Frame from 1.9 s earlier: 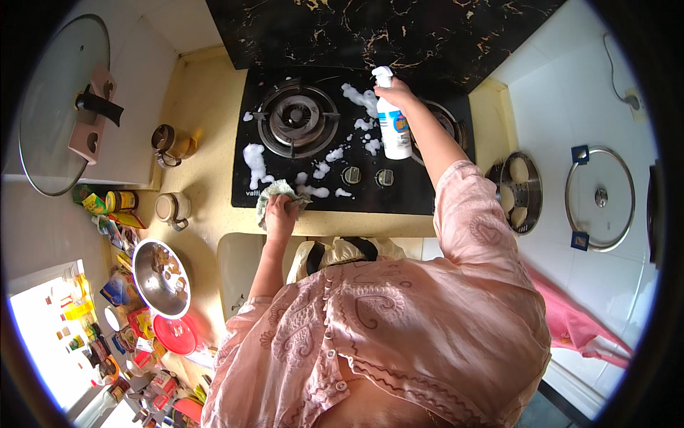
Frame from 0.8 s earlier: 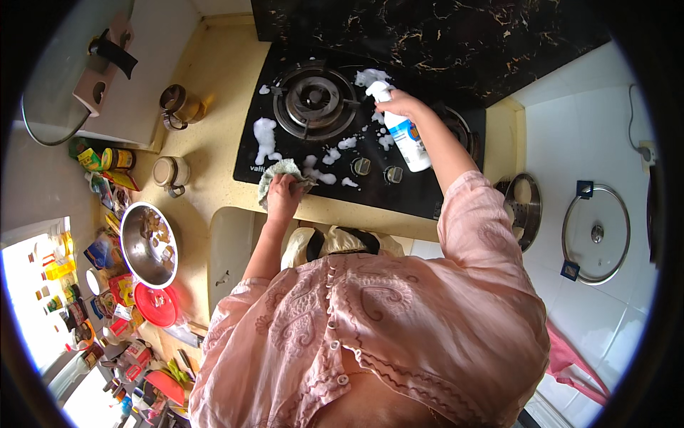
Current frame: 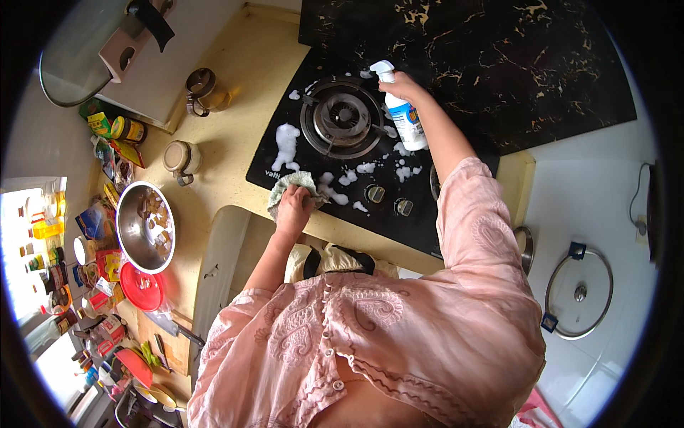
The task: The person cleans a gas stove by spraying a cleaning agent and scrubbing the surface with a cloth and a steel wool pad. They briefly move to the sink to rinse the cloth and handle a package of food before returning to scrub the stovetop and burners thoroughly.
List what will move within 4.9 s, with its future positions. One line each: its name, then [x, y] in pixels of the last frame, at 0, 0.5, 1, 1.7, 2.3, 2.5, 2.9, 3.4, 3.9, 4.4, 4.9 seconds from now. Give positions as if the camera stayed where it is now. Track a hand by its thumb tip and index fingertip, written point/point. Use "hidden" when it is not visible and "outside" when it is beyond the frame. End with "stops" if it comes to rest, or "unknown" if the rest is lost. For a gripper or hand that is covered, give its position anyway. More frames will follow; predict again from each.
white spray bottle: [402, 111] [383, 90] [419, 124] [425, 206] [411, 256] [370, 278] [271, 350] [230, 427] outside outside [121, 427]
pale green cloth: [293, 192] [293, 190] [295, 190] [296, 187] [308, 253] [297, 286] [253, 354] [245, 425] outside outside outside
left hand: [311, 201]/[307, 196] [311, 201]/[309, 196] [313, 200]/[309, 194] [307, 204]/[307, 182] [308, 249]/[307, 244] [294, 284]/[295, 277] [253, 356]/[251, 351] [243, 427]/[240, 425] outside outside outside
right hand: [379, 87]/[381, 80] [354, 71]/[355, 61] [409, 94]/[407, 84] [429, 174]/[435, 160] [417, 245]/[427, 218] [368, 268]/[371, 240] [262, 349]/[241, 338] outside outside outside outside/[114, 427]

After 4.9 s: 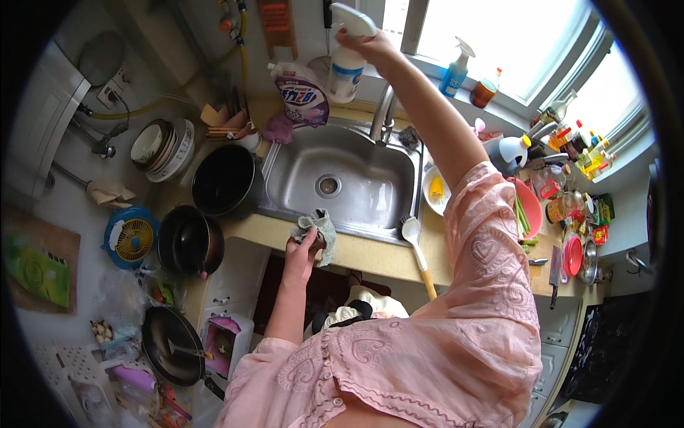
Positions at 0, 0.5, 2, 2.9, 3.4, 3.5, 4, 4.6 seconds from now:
white spray bottle: [347, 58] [393, 48] hidden hidden hidden hidden [390, 55] [390, 55]
pale green cloth: [316, 233] [349, 156] [318, 216] [267, 319] [334, 252] [342, 248] [323, 274] [300, 334]
steel wool pad: [409, 138] [409, 138] [376, 172] [340, 252] [379, 242] [375, 243] hidden hidden
left hand: [314, 231]/[313, 222] [340, 186]/[340, 181] [334, 210]/[332, 204] [288, 288]/[290, 285] [351, 255]/[348, 241] [358, 257]/[353, 238] [325, 278]/[319, 278] [233, 360]/[235, 355]
right hand: [337, 38]/[342, 33] [384, 43]/[389, 40] [374, 176]/[380, 176] [337, 248]/[341, 240] [379, 247]/[382, 237] [375, 249]/[375, 237] [349, 250]/[347, 246] [233, 313]/[235, 310]

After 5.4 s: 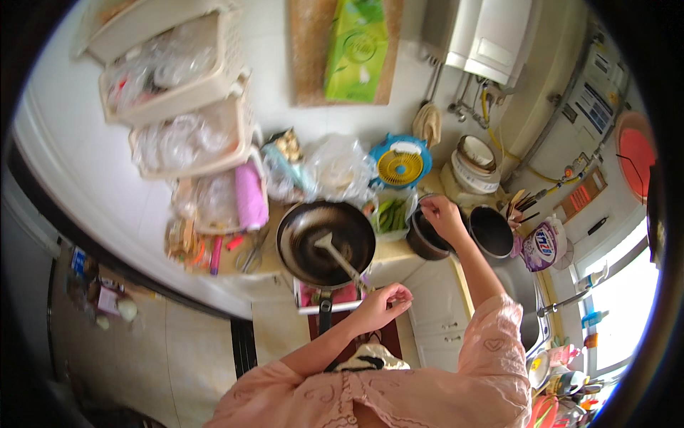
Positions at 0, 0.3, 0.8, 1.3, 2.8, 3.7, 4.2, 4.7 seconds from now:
left hand: [410, 305]/[409, 297] [415, 216]/[413, 209] [393, 163]/[388, 151] [360, 84]/[355, 64] [348, 81]/[326, 78] [354, 70]/[339, 52] [358, 14]/[356, 8] [360, 18]/[359, 16]
right hand: [425, 210]/[425, 203] [401, 62]/[398, 57] [361, 11]/[354, 9] [347, 21]/[345, 22] [343, 21]/[341, 27] outside [386, 15]/[380, 13] [379, 7]/outside

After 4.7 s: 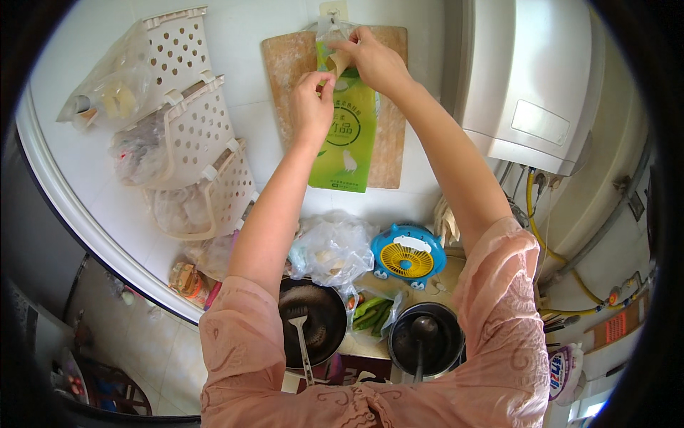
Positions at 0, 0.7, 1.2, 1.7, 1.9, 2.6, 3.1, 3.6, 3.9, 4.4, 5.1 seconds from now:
beige paper tissue: [339, 61] [349, 65] [357, 75] [351, 77] [353, 84] [356, 83] [366, 173] [400, 245] [404, 360] outside outside
left hand: [330, 81]/[331, 79] [340, 76]/[337, 65] [345, 71]/[351, 62] [332, 66]/[339, 68] [340, 72]/[336, 68] [325, 60]/[331, 54] [348, 82]/[350, 73] [405, 192]/[414, 176] [427, 380]/[439, 355] outside outside
right hand: [360, 59]/[339, 49] [366, 60]/[361, 57] [382, 84]/[377, 76] [379, 98]/[372, 90] [388, 115]/[379, 108] [387, 132]/[381, 121] [397, 178]/[398, 171] [444, 236]/[444, 231] [443, 345]/[445, 338] outside outside

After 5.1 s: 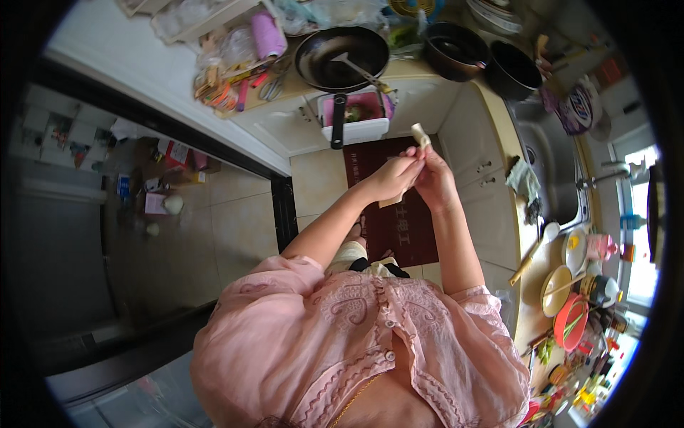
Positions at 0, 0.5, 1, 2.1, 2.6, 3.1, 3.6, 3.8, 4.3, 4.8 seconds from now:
beige paper tissue: [415, 153] [284, 117] [298, 132] [427, 395] outside outside outside outside outside outside
left hand: [421, 163]/[422, 175] [291, 148]/[296, 154] [272, 85]/[272, 85] [430, 396]/[427, 398] outside outside outside outside outside outside
right hand: [428, 149]/[419, 155] [288, 118]/[284, 131] [298, 138]/[299, 143] [423, 402]/[425, 398] outside outside outside outside outside outside

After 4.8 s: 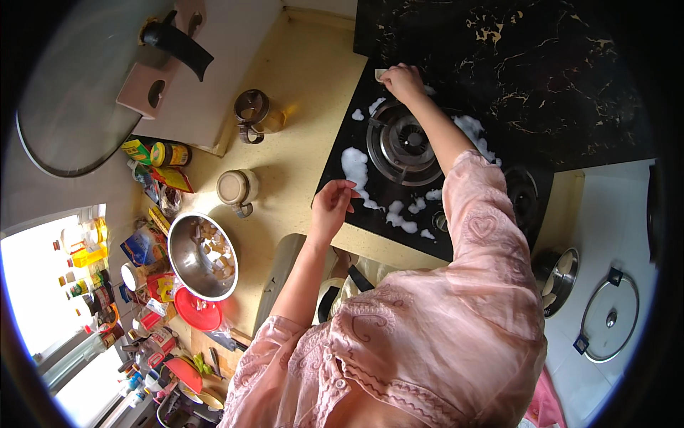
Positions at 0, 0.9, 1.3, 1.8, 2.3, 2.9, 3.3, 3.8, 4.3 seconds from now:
beige paper tissue: [383, 75] [378, 85] [429, 70] [455, 95] [448, 105] [449, 104] [450, 104] [454, 149] [415, 213]
left hand: [348, 189]/[353, 185] [341, 192]/[346, 189] [353, 193]/[356, 189] [362, 192]/[366, 190] [367, 192]/[371, 190] [368, 196]/[371, 192] [367, 202]/[369, 196] [384, 215]/[387, 211] [358, 260]/[361, 253]
right hand: [386, 80]/[385, 80] [381, 80]/[379, 77] [433, 69]/[436, 64] [462, 93]/[460, 89] [449, 111]/[447, 109] [447, 103]/[446, 103] [448, 109]/[450, 106] [463, 148]/[461, 146] [427, 211]/[422, 210]

